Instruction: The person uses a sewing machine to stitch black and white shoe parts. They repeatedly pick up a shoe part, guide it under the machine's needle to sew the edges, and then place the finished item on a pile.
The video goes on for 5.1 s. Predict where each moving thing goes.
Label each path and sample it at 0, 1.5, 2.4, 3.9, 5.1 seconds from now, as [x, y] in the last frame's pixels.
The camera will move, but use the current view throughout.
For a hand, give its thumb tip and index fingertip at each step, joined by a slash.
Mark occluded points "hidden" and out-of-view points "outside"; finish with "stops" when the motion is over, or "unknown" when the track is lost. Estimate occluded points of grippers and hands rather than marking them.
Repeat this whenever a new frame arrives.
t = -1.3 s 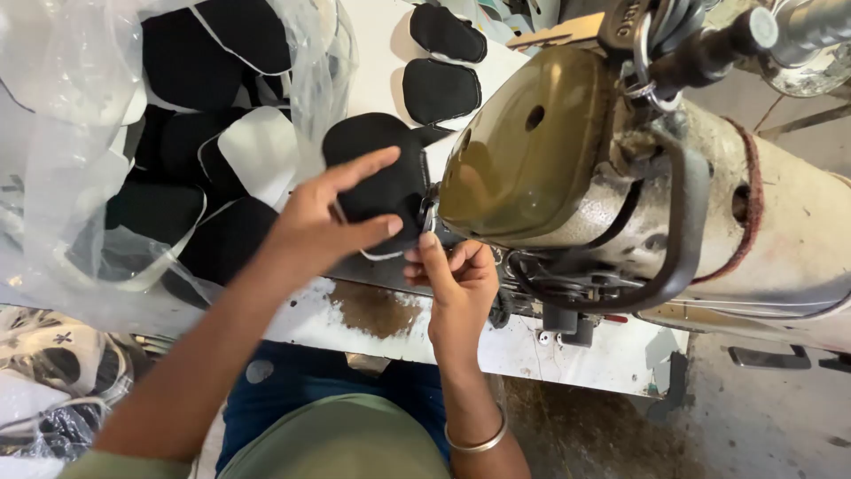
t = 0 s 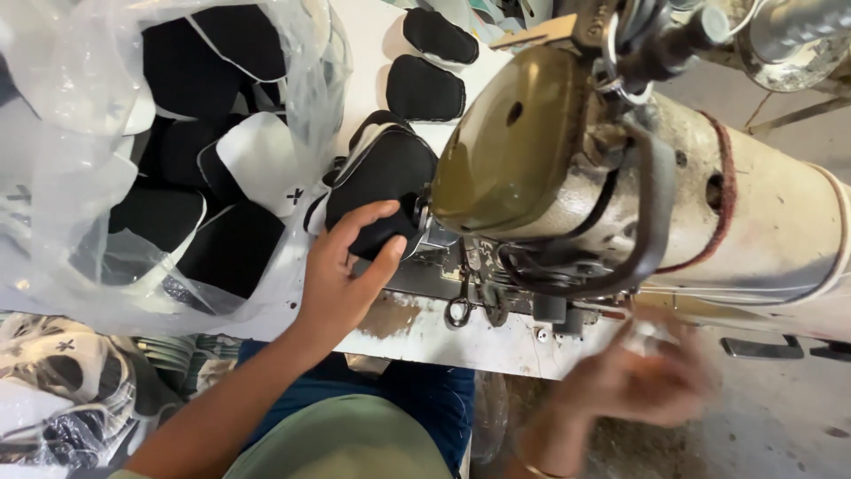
black and white shoe tongue: [383, 189] [332, 173] stops
black and white shoe tongue: hidden [379, 351] [397, 346] [398, 199] [379, 243]
left hand: [401, 248]/[395, 210] [321, 362]/[330, 321] [410, 412]/[428, 362] [403, 241]/[432, 171] [397, 298]/[389, 268]
right hand: [643, 306]/[673, 335] [399, 348]/[381, 329] [457, 353]/[451, 336] [433, 251]/[456, 260] [432, 260]/[460, 267]

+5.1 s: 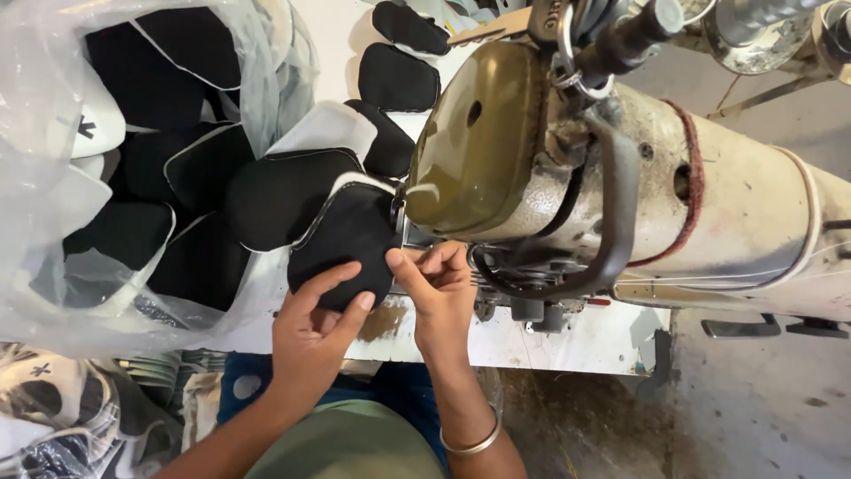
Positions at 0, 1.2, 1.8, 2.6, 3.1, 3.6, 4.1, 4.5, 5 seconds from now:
black and white shoe tongue: [346, 243] [374, 164] stops
black and white shoe tongue: hidden hidden [329, 342] [359, 355] [369, 276] [352, 237] [358, 207] [326, 201] [327, 232]
left hand: [366, 302]/[355, 271] [191, 201]/[114, 156] [311, 399]/[245, 321] [367, 407]/[381, 354] [398, 319]/[378, 249] [358, 284]/[374, 214] [356, 251]/[388, 172] [368, 263]/[343, 190] [322, 262]/[306, 226]
right hand: [399, 259]/[429, 264] [546, 334]/[567, 329] [360, 333]/[340, 328] [409, 339]/[404, 323] [411, 237]/[442, 256] [393, 288]/[415, 284] [397, 257]/[421, 268] [398, 251]/[426, 260] [403, 245]/[428, 264]

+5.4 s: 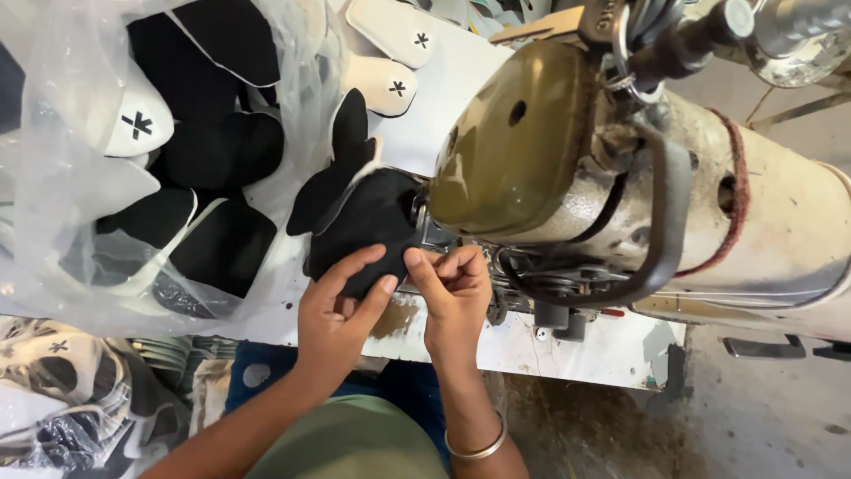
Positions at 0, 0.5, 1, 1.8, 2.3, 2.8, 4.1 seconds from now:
black and white shoe tongue: [368, 233] [375, 179] [383, 177] stops
black and white shoe tongue: hidden hidden hidden [334, 327] [357, 339] [378, 286] [348, 200]
left hand: [389, 285]/[383, 258] [390, 227]/[386, 194] [149, 182]/[152, 117] [348, 357]/[359, 323] [375, 365]/[382, 334] [414, 325]/[399, 265] [390, 258]/[369, 198]
right hand: [417, 259]/[444, 270] [715, 320]/[747, 342] [648, 355]/[678, 360] [379, 368]/[397, 332] [400, 356]/[405, 322] [424, 263]/[447, 267] [410, 247]/[444, 253]

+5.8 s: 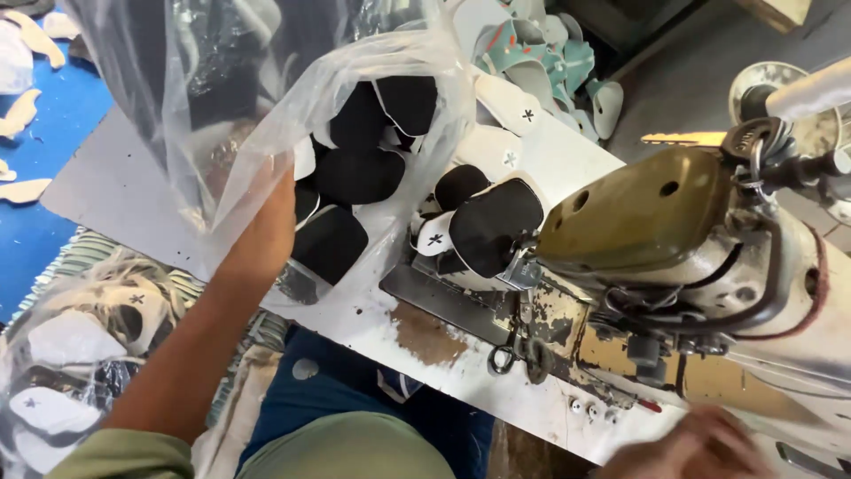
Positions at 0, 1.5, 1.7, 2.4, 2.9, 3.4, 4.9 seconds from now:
black and white shoe tongue: hidden [446, 365] [451, 363] [475, 284] [476, 251] [491, 222] [474, 241]
left hand: [294, 170]/[289, 151] [456, 397]/[466, 360] [463, 402]/[476, 361] [496, 324]/[497, 265] [484, 290]/[508, 238] [499, 260]/[531, 204] [490, 284]/[491, 260]

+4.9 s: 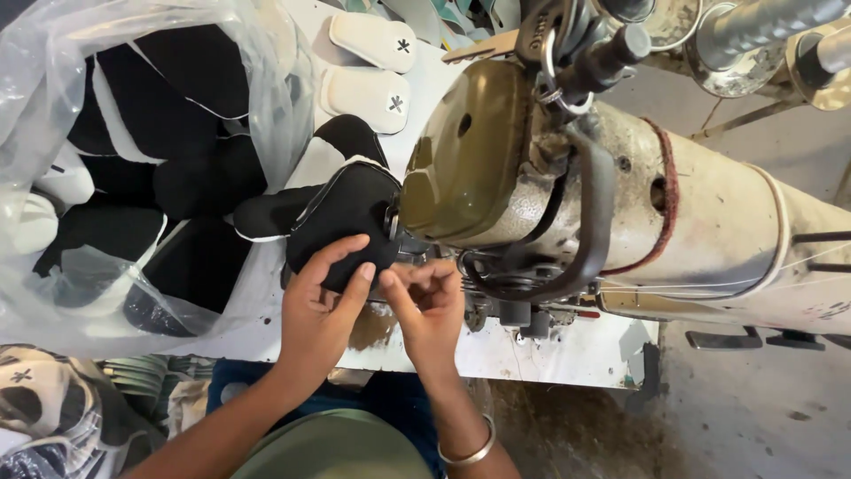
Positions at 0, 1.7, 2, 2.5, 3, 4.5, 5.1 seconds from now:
black and white shoe tongue: [346, 226] [273, 173] stops
black and white shoe tongue: hidden [82, 265] [195, 390] [304, 400] [341, 362] [339, 235] [322, 202]
left hand: [368, 273]/[366, 244] [110, 253]/[60, 222] [191, 358]/[171, 325] [328, 404]/[338, 365] [374, 394]/[372, 340] [353, 280]/[374, 211] [361, 251]/[350, 191]
right hand: [391, 282]/[418, 276] outside/[714, 457] [468, 413]/[460, 372] [369, 406]/[363, 373] [395, 329]/[390, 313] [386, 283]/[405, 285] [394, 264]/[418, 281]

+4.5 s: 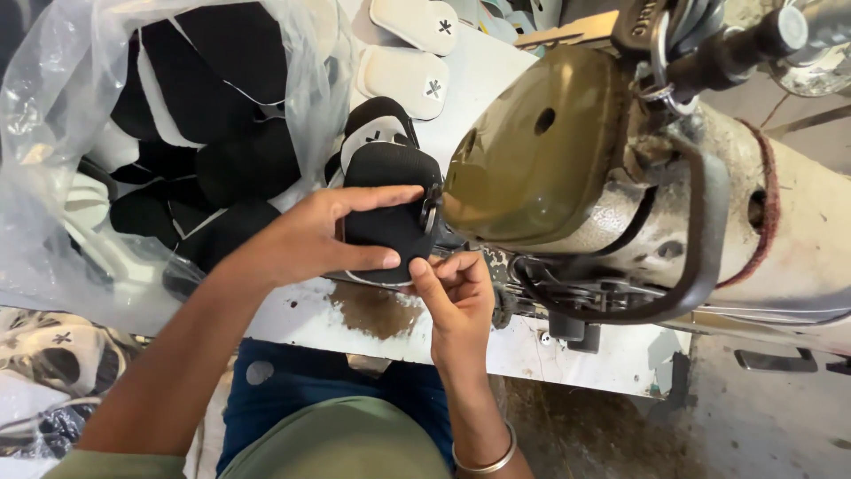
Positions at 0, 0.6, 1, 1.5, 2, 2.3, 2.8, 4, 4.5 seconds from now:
black and white shoe tongue: [390, 213] [374, 177] [369, 195] [387, 235] [385, 179] [402, 167] [392, 201] stops
left hand: [394, 262]/[418, 191] [404, 232]/[396, 168] [351, 214]/[341, 179] [394, 302]/[389, 266] [397, 244]/[401, 202] [402, 220]/[410, 181] [230, 271]/[183, 216] [308, 370]/[329, 334] [360, 396]/[369, 363]
right hand: [423, 266]/[442, 270] [434, 247]/[457, 267] [433, 241]/[458, 263] [427, 256]/[455, 268] [563, 310]/[591, 305] [650, 334]/[690, 355] [470, 351]/[476, 345] [384, 402]/[401, 361] [393, 400]/[413, 368]

